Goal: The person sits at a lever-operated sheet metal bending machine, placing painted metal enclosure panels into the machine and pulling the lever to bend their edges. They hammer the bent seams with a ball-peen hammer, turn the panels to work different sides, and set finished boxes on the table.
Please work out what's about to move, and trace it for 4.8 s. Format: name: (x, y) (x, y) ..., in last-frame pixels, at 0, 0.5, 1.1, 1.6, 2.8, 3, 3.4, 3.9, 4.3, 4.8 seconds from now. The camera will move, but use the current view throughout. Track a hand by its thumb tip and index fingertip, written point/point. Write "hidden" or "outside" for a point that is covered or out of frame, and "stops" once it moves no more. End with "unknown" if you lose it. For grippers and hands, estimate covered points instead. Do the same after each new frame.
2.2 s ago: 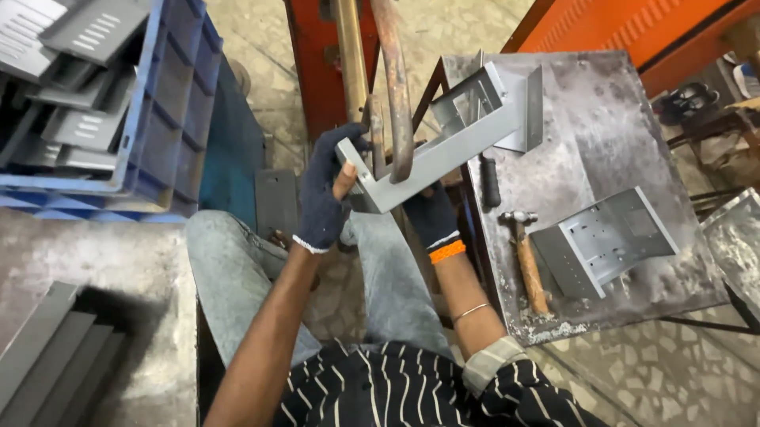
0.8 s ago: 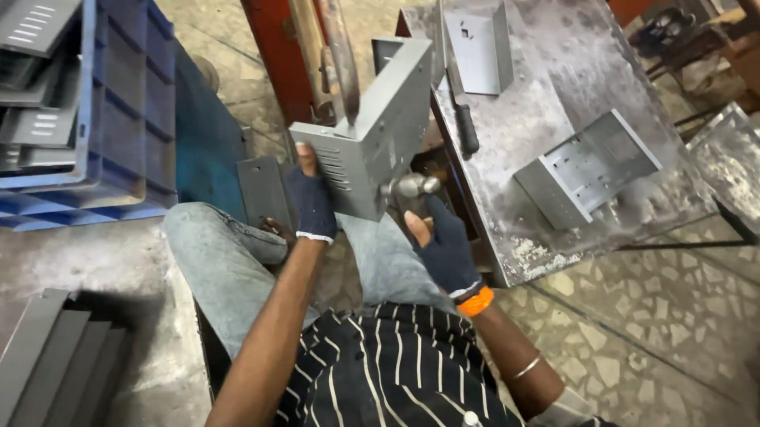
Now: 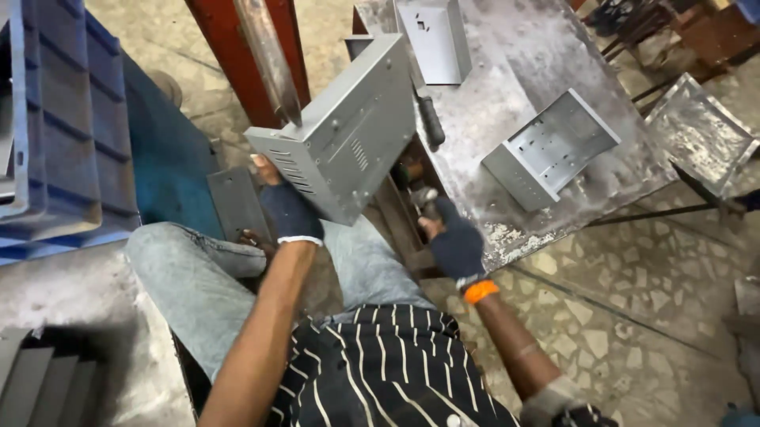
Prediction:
gray sheet metal enclosure: (348, 133) (348, 131) (329, 131) (330, 113) (329, 116) (330, 119) (337, 136) (330, 107) (342, 120) (343, 166)
ball-peen hammer with wooden handle: (431, 213) (434, 199) (442, 163) (442, 163) hidden hidden hidden hidden hidden hidden
left hand: (257, 143)/(286, 149) (249, 132)/(270, 155) (272, 120)/(256, 75) (293, 122)/(265, 65) (298, 132)/(261, 68) (298, 133)/(263, 68) (305, 142)/(269, 84) (290, 102)/(249, 51) (241, 101)/(281, 69) (205, 180)/(235, 143)
right hand: (422, 217)/(434, 202) (424, 115)/(430, 96) (318, 84)/(343, 107) (318, 69)/(348, 97) (318, 72)/(347, 99) (318, 72)/(347, 96) (319, 90)/(356, 122) (310, 56)/(344, 82) (320, 68)/(354, 97) (336, 120)/(365, 159)

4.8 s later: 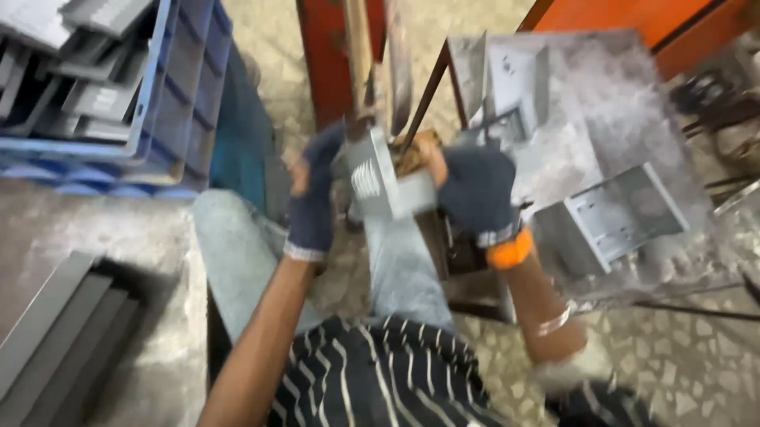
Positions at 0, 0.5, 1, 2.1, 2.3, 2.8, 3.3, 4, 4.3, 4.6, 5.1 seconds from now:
gray sheet metal enclosure: (416, 190) (437, 187) (440, 179) (313, 137) (313, 121) (314, 111) (315, 117) (338, 108) (316, 155) (361, 214) (624, 205)
ball-peen hammer with wooden handle: hidden (524, 239) (467, 277) (527, 235) stops
left hand: (281, 167)/(317, 141) (374, 185)/(365, 212) (375, 181)/(371, 208) (358, 115)/(346, 133) (354, 103)/(347, 104) (354, 96)/(343, 95) (356, 101)/(345, 94) (368, 92)/(360, 90) (359, 131)/(350, 143) (422, 191)/(402, 210) (619, 274)/(628, 268)
right hand: (432, 149)/(446, 190) (497, 219)/(516, 211) (451, 280)/(464, 266) (431, 164)/(447, 124) (409, 141)/(430, 86) (393, 140)/(409, 83) (414, 138)/(425, 96) (441, 108)/(410, 99) (410, 173)/(426, 117) (495, 173)/(446, 169) (743, 224)/(701, 245)

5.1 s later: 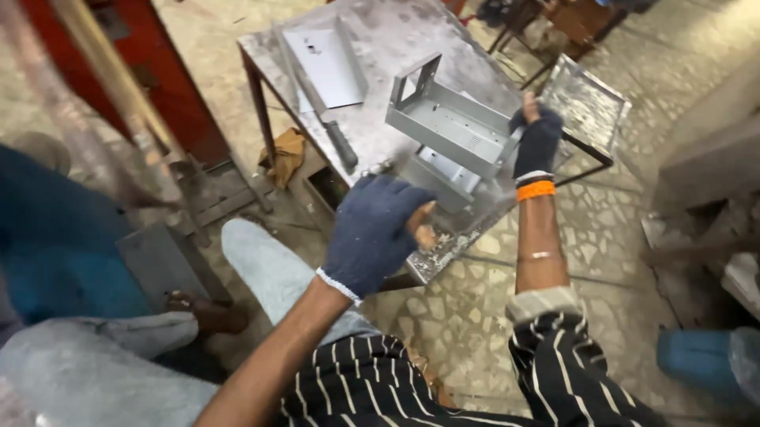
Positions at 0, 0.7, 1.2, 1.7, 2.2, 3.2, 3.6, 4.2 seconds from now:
gray sheet metal enclosure: (454, 122) (469, 142) stops
large gray L-shaped metal panel: outside outside outside outside outside (52, 237) (35, 232) (85, 13)
left hand: (423, 210)/(429, 200) (419, 232)/(419, 229) (338, 240)/(339, 239) outside outside outside outside outside
right hand: (528, 99)/(512, 131) (420, 164)/(434, 154) (407, 167)/(423, 149) (19, 362)/(28, 358) outside (67, 278)/(87, 250) (65, 270)/(82, 242) (145, 150)/(156, 93)

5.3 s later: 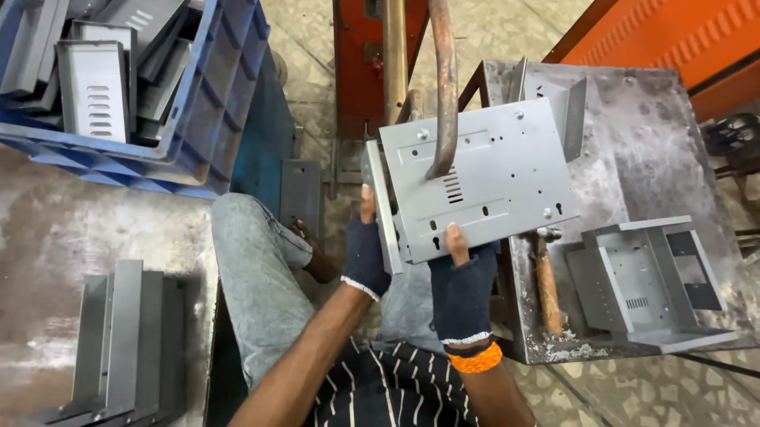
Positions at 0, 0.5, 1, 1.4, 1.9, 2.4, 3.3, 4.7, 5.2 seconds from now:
large gray L-shaped metal panel: (479, 176) (466, 166) (491, 118) (490, 113) (496, 107) (497, 130) (497, 121) (469, 91) (461, 95)
small gray louvered plate: (384, 208) (377, 183) (397, 135) (398, 124) (400, 126) (413, 203) (437, 202) (450, 185) (426, 187)
left hand: (364, 193)/(382, 200) (375, 179)/(370, 164) (438, 208)/(381, 110) (430, 210)/(382, 108) (431, 203)/(385, 106) (381, 144)/(374, 104) (402, 151)/(418, 140) (413, 182)/(385, 129) (393, 179)/(371, 130)
right hand: (452, 219)/(474, 205) (448, 216)/(451, 201) (463, 175)/(460, 155) (469, 163)/(453, 147) (470, 162)/(464, 150) (502, 177)/(513, 157) (510, 157)/(498, 155) (504, 117)/(490, 106) (487, 130)/(491, 116)

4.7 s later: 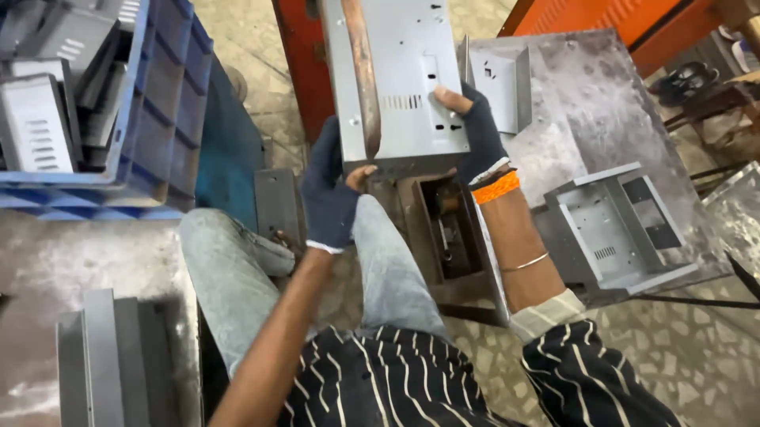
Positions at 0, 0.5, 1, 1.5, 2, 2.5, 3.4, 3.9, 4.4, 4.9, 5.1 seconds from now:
ball-peen hammer with wooden handle: (512, 234) (512, 234) (512, 234) (512, 234) (512, 234) (477, 229) (403, 219) (505, 225) (505, 211) (505, 191) (505, 191)
large gray L-shaped metal panel: (398, 74) (394, 81) (363, 83) (401, 151) (408, 156) (413, 164) (412, 163) (403, 171) (410, 175) (408, 163) (407, 166)
small gray louvered plate: (404, 167) (382, 173) (339, 175) (351, 180) (351, 154) (341, 184) (345, 194) (345, 189) (342, 184) (351, 153) (355, 156)
left hand: (368, 170)/(330, 123) (349, 169)/(319, 125) (312, 156)/(283, 116) (353, 149)/(308, 128) (369, 154)/(339, 94) (338, 161)/(334, 152) (336, 157)/(339, 186) (334, 151)/(337, 173) (345, 146)/(339, 147) (369, 165)/(348, 102) (371, 172)/(353, 107)
right hand: (443, 94)/(431, 86) (431, 109)/(435, 95) (405, 112)/(411, 96) (431, 157)/(452, 136) (402, 116)/(417, 141) (500, 135)/(503, 126) (377, 212)/(390, 228) (488, 225)/(500, 221) (470, 147)/(472, 130) (405, 133)/(422, 157) (405, 135)/(418, 155)

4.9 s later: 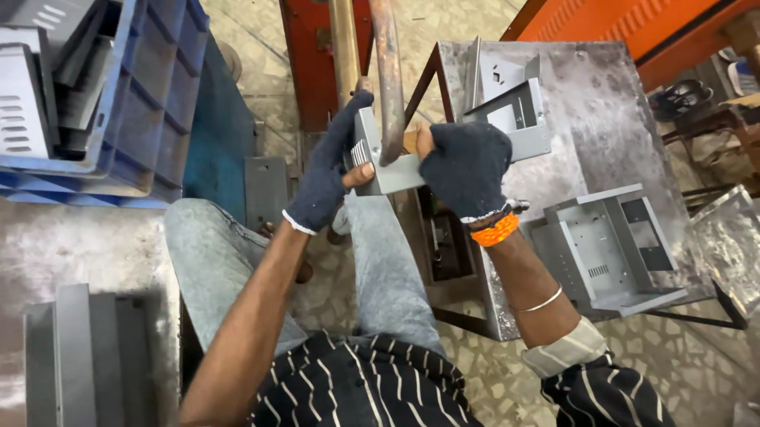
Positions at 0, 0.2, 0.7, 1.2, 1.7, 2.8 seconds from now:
ball-peen hammer with wooden handle: (518, 208) (518, 208) (518, 208) hidden hidden (511, 253)
large gray L-shaped metal panel: (422, 166) (420, 169) (414, 162) (414, 151) (418, 164) (418, 255)
small gray louvered plate: (362, 151) (366, 154) (364, 150) (364, 132) (367, 158) (422, 214)
left hand: (381, 165)/(364, 96) (382, 173)/(369, 102) (382, 171)/(366, 100) (386, 148)/(367, 88) (328, 139)/(368, 111) (348, 211)/(344, 229)
right hand: (421, 134)/(436, 160) (421, 137)/(432, 158) (417, 121)/(436, 145) (425, 121)/(428, 128) (409, 131)/(430, 145) (486, 229)/(514, 221)

